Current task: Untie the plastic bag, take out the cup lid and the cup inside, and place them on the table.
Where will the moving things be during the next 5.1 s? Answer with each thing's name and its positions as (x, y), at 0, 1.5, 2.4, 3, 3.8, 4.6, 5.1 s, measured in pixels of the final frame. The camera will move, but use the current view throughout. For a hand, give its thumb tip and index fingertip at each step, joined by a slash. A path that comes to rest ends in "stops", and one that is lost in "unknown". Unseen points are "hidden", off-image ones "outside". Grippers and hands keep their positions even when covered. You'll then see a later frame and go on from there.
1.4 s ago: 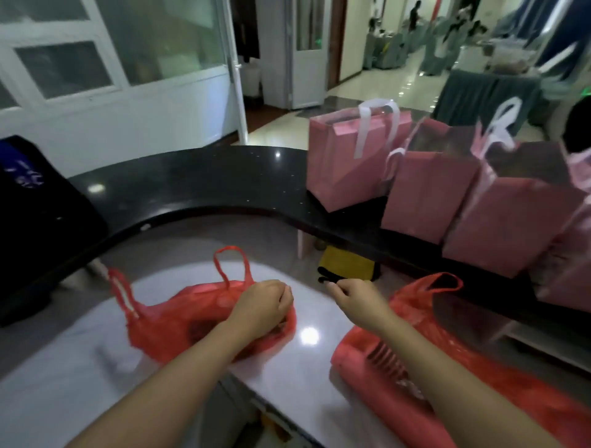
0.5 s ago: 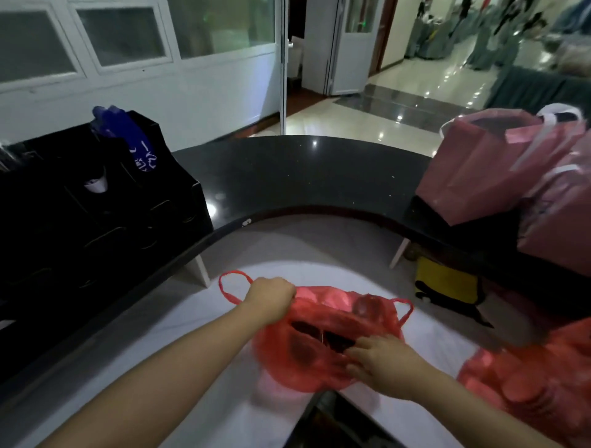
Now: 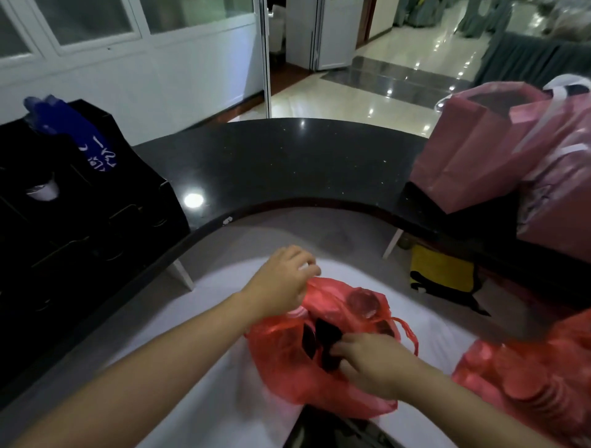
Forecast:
red plastic bag: (319, 349) (312, 332) (321, 328) (319, 333) (311, 298) stops
stack of white cup lids: hidden (290, 302) (288, 306) (284, 303) (240, 319) outside outside
left hand: (299, 284)/(313, 274) (270, 303)/(266, 276) (272, 326)/(268, 303) (266, 334)/(268, 313) (204, 379)/(207, 371) outside outside
right hand: (340, 358)/(333, 353) (293, 288)/(291, 273) (283, 314)/(286, 288) (276, 321)/(275, 285) (237, 350)/(225, 304) outside outside

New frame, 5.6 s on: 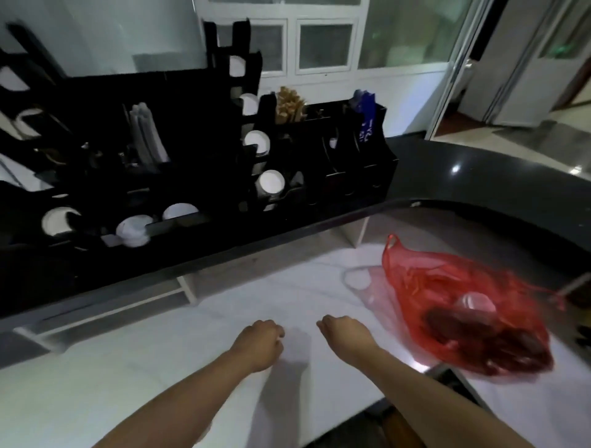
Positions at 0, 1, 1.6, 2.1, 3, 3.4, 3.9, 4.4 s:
red plastic bag: (466, 312) (443, 334) (439, 352) (440, 361) (461, 340) (449, 303) stops
stack of white cup lids: (477, 304) (473, 306) (470, 315) (465, 319) (448, 272) (372, 281) (278, 343) (259, 383)
left hand: (278, 340)/(282, 332) (446, 287)/(437, 293) (444, 300)/(444, 299) (449, 300)/(445, 302) (442, 278)/(438, 281) (357, 304)/(349, 308) (239, 391)/(236, 380) (204, 438)/(202, 401)
right hand: (321, 320)/(330, 329) (481, 293)/(485, 287) (484, 296)/(489, 293) (465, 312)/(478, 292) (456, 274)/(461, 250) (388, 296)/(382, 264) (280, 370)/(271, 330) (240, 414)/(227, 368)

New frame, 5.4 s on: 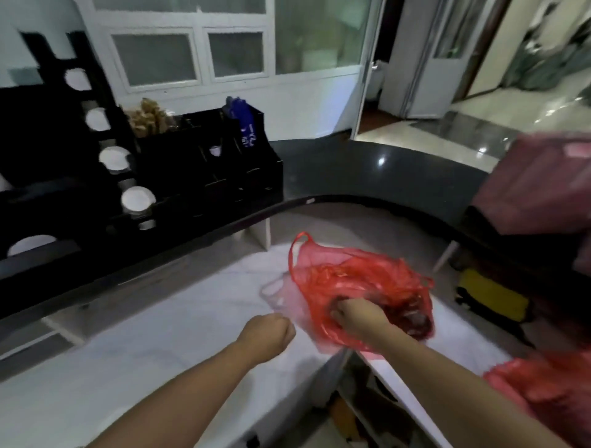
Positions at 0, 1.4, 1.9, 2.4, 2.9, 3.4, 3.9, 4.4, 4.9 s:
red plastic bag: (365, 296) (375, 315) (381, 314) (387, 309) (390, 298) (394, 301) (401, 277) (416, 268) (416, 268)
stack of black cup lids: hidden (412, 288) (418, 288) (424, 288) (422, 289) (420, 292) (422, 266) (408, 241) (293, 274)
left hand: (290, 324)/(279, 337) (379, 293)/(383, 292) (378, 291)/(376, 289) (372, 290)/(365, 291) (403, 276)/(417, 265) (404, 281)/(416, 277) (405, 263)/(416, 269) (406, 247)/(405, 245) (266, 283)/(270, 282)
right hand: (333, 311)/(336, 312) (420, 299)/(418, 298) (415, 290)/(414, 285) (421, 297)/(428, 292) (414, 300)/(422, 286) (416, 309)/(419, 285) (414, 283)/(421, 264) (396, 258)/(406, 233) (289, 295)/(284, 264)

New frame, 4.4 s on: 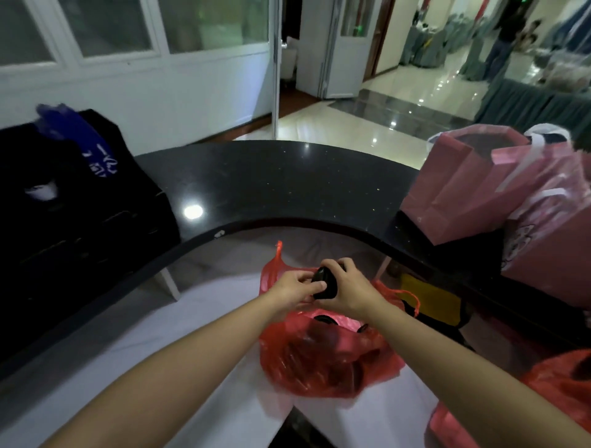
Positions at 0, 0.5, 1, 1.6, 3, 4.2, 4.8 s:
red plastic bag: (328, 342) (328, 342) (328, 342) (328, 342) (324, 333) (341, 335) (321, 334)
stack of black cup lids: (324, 283) (175, 381) outside outside stops
stack of black cup lids: hidden hidden hidden hidden (373, 326) (360, 276) (188, 319)
left hand: (323, 287)/(322, 281) (127, 419)/(136, 410) outside outside (369, 331)/(361, 331) (345, 273)/(340, 263) (173, 321)/(187, 290)
right hand: (314, 304)/(322, 265) (171, 421)/(158, 367) outside outside (388, 358)/(382, 336) (372, 274)/(374, 276) (206, 329)/(201, 297)

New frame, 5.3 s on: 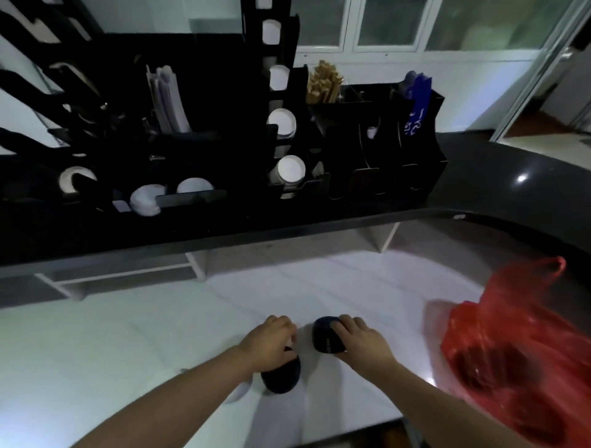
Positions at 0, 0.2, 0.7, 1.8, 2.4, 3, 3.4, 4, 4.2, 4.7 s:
red plastic bag: (522, 360) (522, 360) (522, 360) (546, 385) (536, 380) (546, 380) (549, 377) (557, 376) (556, 373) outside
stack of black cup lids: (329, 334) (325, 350) (335, 360) stops
stack of black cup lids: hidden hidden hidden (544, 403) (555, 381) (521, 362) (516, 356) (511, 353) (507, 355) (558, 353)
left hand: (293, 349)/(294, 337) (289, 359)/(288, 349) (341, 331)/(328, 343) (503, 390)/(505, 387) (493, 363)/(515, 352) (483, 354)/(494, 345) (489, 354)/(497, 345) (489, 357)/(491, 349) (487, 360)/(487, 351) (509, 359)/(514, 344)
right hand: (337, 364)/(334, 332) (342, 384)/(330, 349) (362, 355)/(372, 361) (551, 403)/(552, 400) (584, 391)/(580, 395) (546, 369)/(533, 368) (505, 365)/(511, 339) (504, 373)/(497, 334) (499, 371)/(495, 334) (533, 365)/(543, 327)

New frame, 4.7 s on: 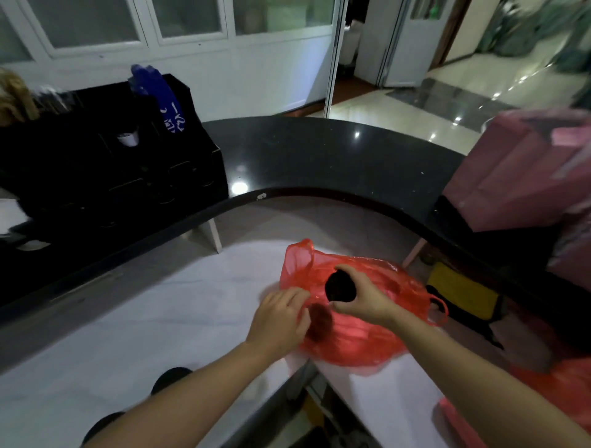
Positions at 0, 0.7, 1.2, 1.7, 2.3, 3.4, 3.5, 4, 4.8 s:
red plastic bag: (360, 309) (334, 316) (344, 315) (356, 303) (357, 299) (364, 304) stops
stack of black cup lids: (341, 287) (183, 362) (222, 356) (234, 357) (228, 361) stops
stack of black cup lids: (319, 321) (319, 321) (319, 321) (319, 321) (317, 319) (308, 282) (288, 300) (273, 329) (264, 328)
left hand: (306, 313)/(310, 296) (216, 370)/(205, 319) (232, 375)/(229, 326) (248, 381)/(244, 326) (302, 355)/(297, 331) (261, 330)/(274, 310) (241, 336)/(252, 319) (203, 348)/(194, 364) (372, 369)/(376, 369)
right hand: (329, 306)/(334, 267) (191, 341)/(190, 333) (314, 292)/(307, 301) (339, 297)/(331, 296) (317, 320)/(321, 318) (319, 283)/(319, 274) (297, 299)/(299, 291) (276, 318)/(283, 320) (474, 361)/(472, 396)

